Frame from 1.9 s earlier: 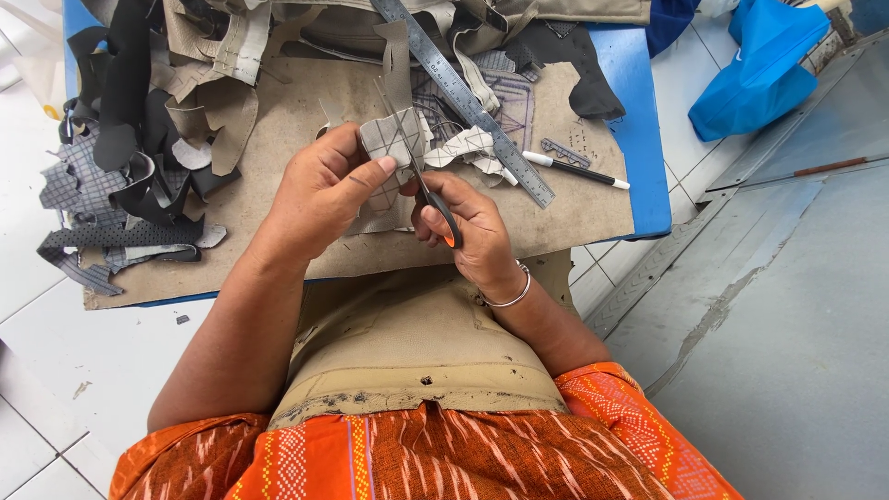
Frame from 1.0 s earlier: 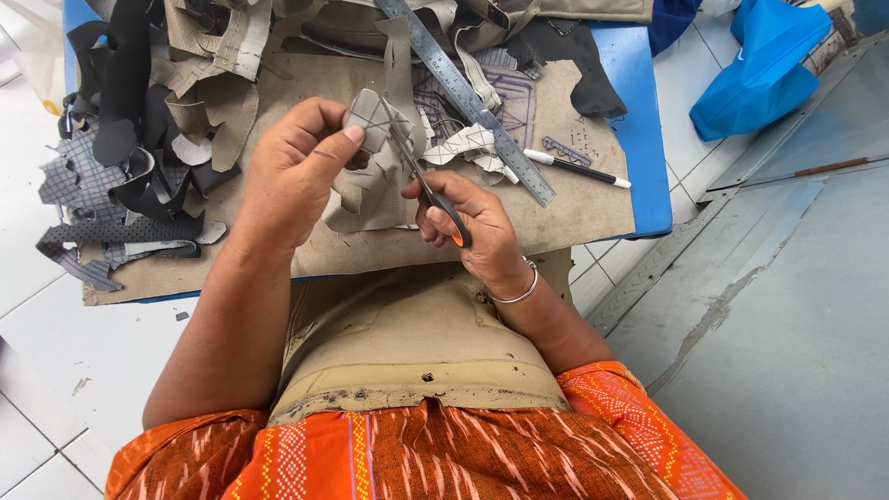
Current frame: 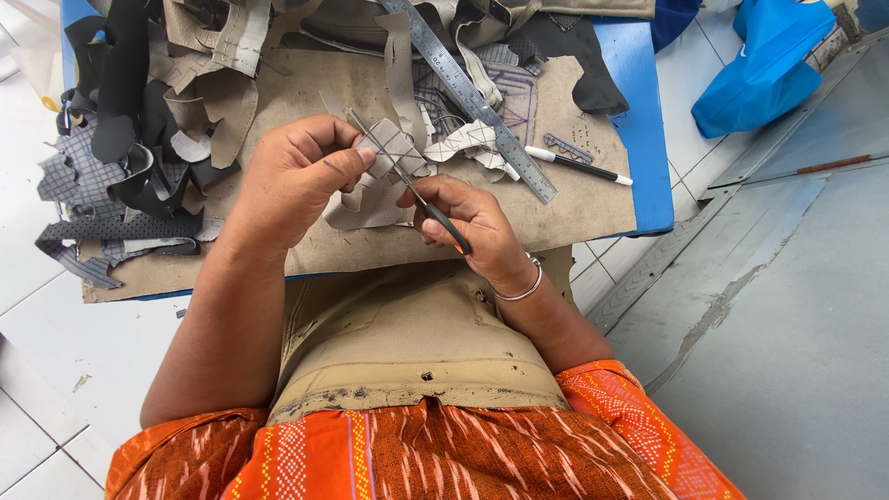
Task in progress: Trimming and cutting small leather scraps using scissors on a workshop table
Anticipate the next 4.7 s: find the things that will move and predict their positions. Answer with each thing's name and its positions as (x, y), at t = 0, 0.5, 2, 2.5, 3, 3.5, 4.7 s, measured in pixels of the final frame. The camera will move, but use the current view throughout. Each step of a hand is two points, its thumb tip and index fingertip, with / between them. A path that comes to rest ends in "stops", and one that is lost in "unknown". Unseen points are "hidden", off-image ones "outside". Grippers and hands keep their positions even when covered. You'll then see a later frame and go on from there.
black and orange scissors: (408, 182) (408, 181) (417, 177) (421, 180) (423, 176) (430, 161) (441, 153)
grid-patterned pale leather scrap: (388, 156) (387, 156) (400, 151) (406, 148) (409, 144) (378, 146) (350, 105)
left hand: (369, 158)/(364, 157) (370, 161)/(365, 160) (386, 139)/(387, 152) (393, 147)/(391, 157) (404, 165)/(395, 156) (339, 134)/(320, 81) (242, 80)/(206, 55)
right hand: (428, 223)/(408, 194) (427, 222)/(405, 194) (428, 209)/(408, 183) (428, 206)/(409, 182) (430, 201)/(412, 181) (433, 191)/(416, 170) (441, 190)/(425, 161)

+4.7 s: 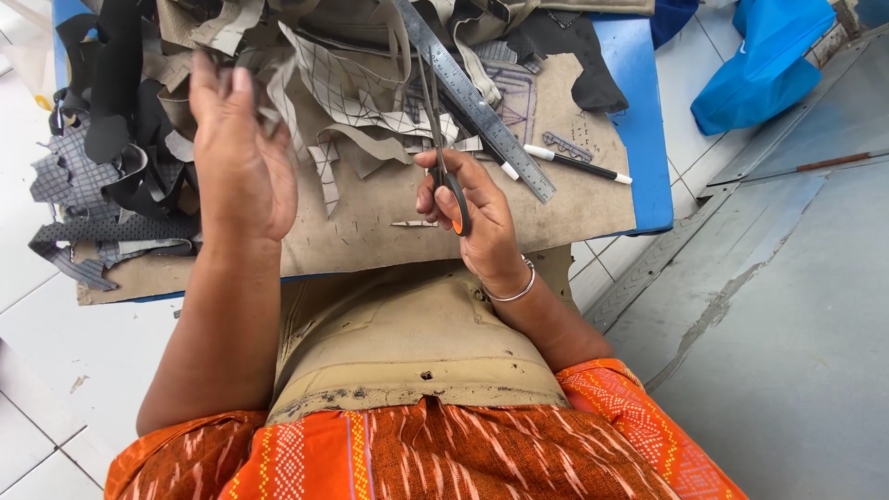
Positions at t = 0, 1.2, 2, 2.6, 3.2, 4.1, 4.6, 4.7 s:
black and orange scissors: (439, 153) (423, 166) (392, 207) (409, 185) (408, 178) stops
grid-patterned pale leather scrap: (347, 104) (350, 117) (326, 90) (335, 81) (344, 87) (365, 108) (371, 97) (372, 98)
left hand: (237, 79)/(201, 54) (328, 97)/(299, 35) (305, 95)/(265, 20) (353, 119)/(323, 58) (368, 138)/(335, 59) (388, 165)/(355, 66) (363, 144)/(347, 111) (357, 141)/(335, 116)
right hand: (440, 189)/(424, 160) (431, 212)/(410, 177) (409, 234)/(386, 224) (417, 219)/(396, 198) stops

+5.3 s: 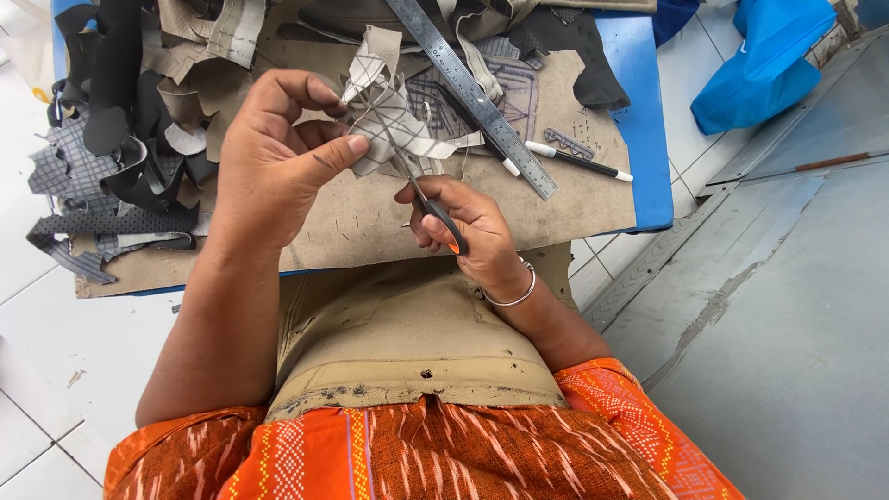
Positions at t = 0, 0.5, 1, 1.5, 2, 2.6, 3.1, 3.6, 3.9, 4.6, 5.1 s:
black and orange scissors: (411, 179) (404, 197) (405, 190) (412, 165) (414, 162) (415, 187) (422, 192) (422, 190) (423, 191) (407, 179) (408, 177)
grid-patterned pale leather scrap: (385, 115) (383, 140) (393, 148) (402, 118) (402, 115) (390, 111) (391, 109) (390, 111) (389, 113) (389, 124) (390, 130)
left hand: (364, 141)/(326, 100) (353, 164)/(310, 79) (373, 171)/(336, 93) (402, 158)/(379, 140) (397, 146)/(386, 133) (387, 146)/(358, 116) (378, 133)/(347, 93) (381, 131)/(372, 114) (392, 143)/(382, 129) (373, 132)/(374, 120) (377, 141)/(377, 131)
right hand: (425, 221)/(404, 197) (421, 232)/(398, 214) (420, 228)/(400, 208) (426, 201)/(407, 185) (424, 198)/(404, 182) (417, 209)/(402, 192) (420, 199)/(397, 186) (422, 199)/(401, 183) (422, 199)/(403, 184) (413, 208)/(401, 188) (413, 206)/(401, 182)

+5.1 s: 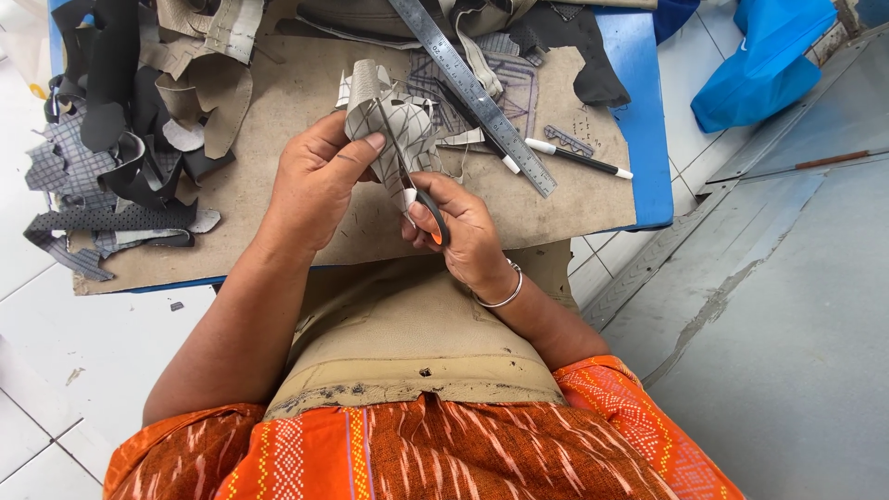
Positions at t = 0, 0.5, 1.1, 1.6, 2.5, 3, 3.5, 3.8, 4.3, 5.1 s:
black and orange scissors: (407, 175) (406, 177) (424, 159) (463, 145) (511, 130) (494, 117) (523, 109) (536, 104) (464, 150) (442, 74)
grid-patterned pale leather scrap: (389, 128) (387, 123) (354, 97) (333, 86) (343, 87) (347, 83) (341, 123) stops
steel ruler: (471, 93) (471, 93) (471, 93) (471, 93) (471, 93) (471, 93) (487, 104) (545, 179) stops
large beige leather panel: (357, 14) (357, 14) (357, 14) (357, 14) (357, 14) (357, 14) (357, 14) (481, 2) (411, 14) (410, 31)
left hand: (376, 139)/(376, 129) (370, 133)/(344, 111) (249, 60)/(289, 61) (363, 126)/(261, 58) (387, 149)/(385, 133) (357, 118)/(331, 75) (487, 73)/(461, 52) (474, 20)/(467, 20) (379, 131)/(379, 52) (361, 140)/(362, 99)
right hand: (412, 204)/(400, 180) (410, 207)/(395, 193) (433, 192)/(405, 173) (470, 169)/(437, 144) (505, 162)/(493, 124) (473, 161)/(483, 120) (496, 146)/(521, 103) (513, 146)/(530, 106) (478, 178)/(448, 164) (440, 126)/(446, 73)

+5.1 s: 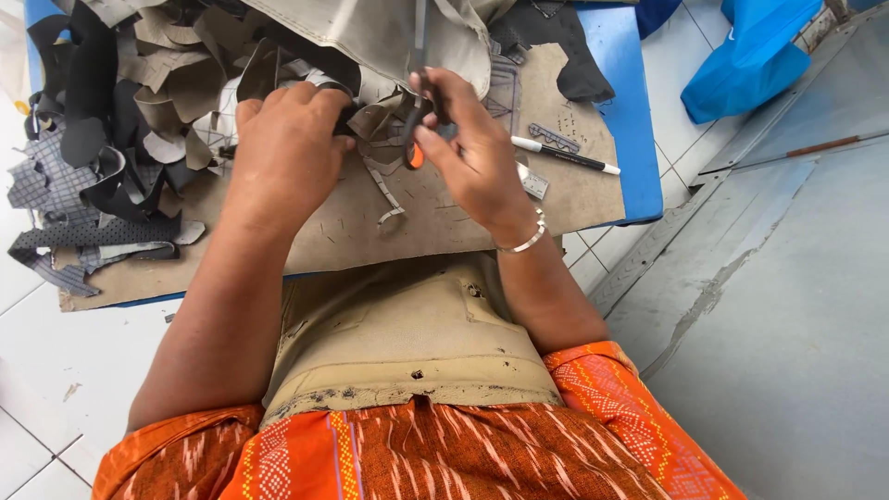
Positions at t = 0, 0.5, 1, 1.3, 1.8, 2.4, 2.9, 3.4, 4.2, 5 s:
black and orange scissors: (421, 76) (407, 88) (412, 92) (442, 162) (392, 165) (382, 143) (417, 114) (416, 156) (388, 144) (449, 111)
large beige leather panel: (389, 35) (365, 42) (368, 45) (374, 46) (370, 40) (333, 57) (361, 30) outside stops
stitched beige and black leather strip: hidden hidden hidden hidden hidden (347, 144) (247, 98) (344, 71) (318, 37) (368, 98)
left hand: (345, 146)/(345, 104) (298, 92)/(292, 82) (282, 86)/(275, 76) (292, 87)/(282, 74) (310, 108)/(302, 95) (339, 169)/(336, 162) (232, 96)/(206, 82) (347, 123)/(315, 67) (341, 100)/(312, 12) (363, 101)/(358, 82)
right hand: (421, 129)/(425, 76) (409, 130)/(430, 87) (414, 129)/(422, 104) (447, 206)/(424, 152) (421, 186)/(387, 188) (412, 156)/(376, 170) (431, 130)/(407, 133) (433, 183)/(401, 171) (404, 194)/(380, 171) (426, 153)/(436, 103)

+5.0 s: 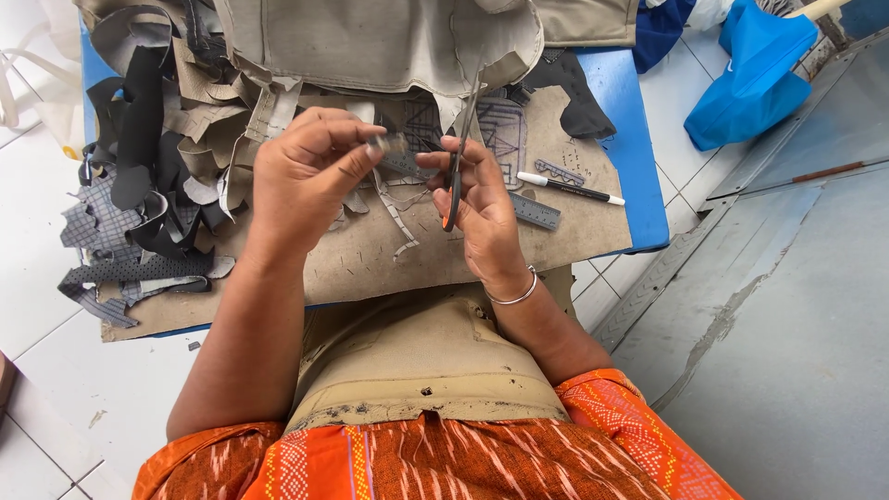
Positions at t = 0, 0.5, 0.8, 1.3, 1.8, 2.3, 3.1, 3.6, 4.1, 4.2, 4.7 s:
black and orange scissors: (460, 153) (415, 176) (407, 191) (403, 197) (412, 192) (413, 186) (413, 185) (412, 192) (418, 196) (417, 197) (421, 203)
stitched beige and black leather strip: (386, 144) (349, 121) (345, 96) (326, 82) (357, 94) (375, 103) (376, 108) (379, 114) (375, 116) (373, 117) (370, 126)
left hand: (382, 147)/(378, 131) (353, 116)/(331, 116) (374, 136)/(325, 68) (327, 103)/(303, 67) (367, 141)/(334, 80) (381, 154)/(354, 87) (386, 164)/(360, 93) (367, 140)/(346, 119) (372, 149)/(343, 136) (372, 151)/(344, 136) (360, 138)/(344, 113)
right hand: (439, 192)/(448, 146) (410, 218)/(399, 175) (411, 217)/(398, 202) (416, 237)/(395, 213) (418, 218)/(395, 198) (421, 214)/(398, 205) (417, 213)/(400, 198) (412, 219)/(402, 199) (426, 215)/(411, 198) (423, 218)/(406, 201) (424, 220)/(420, 201)

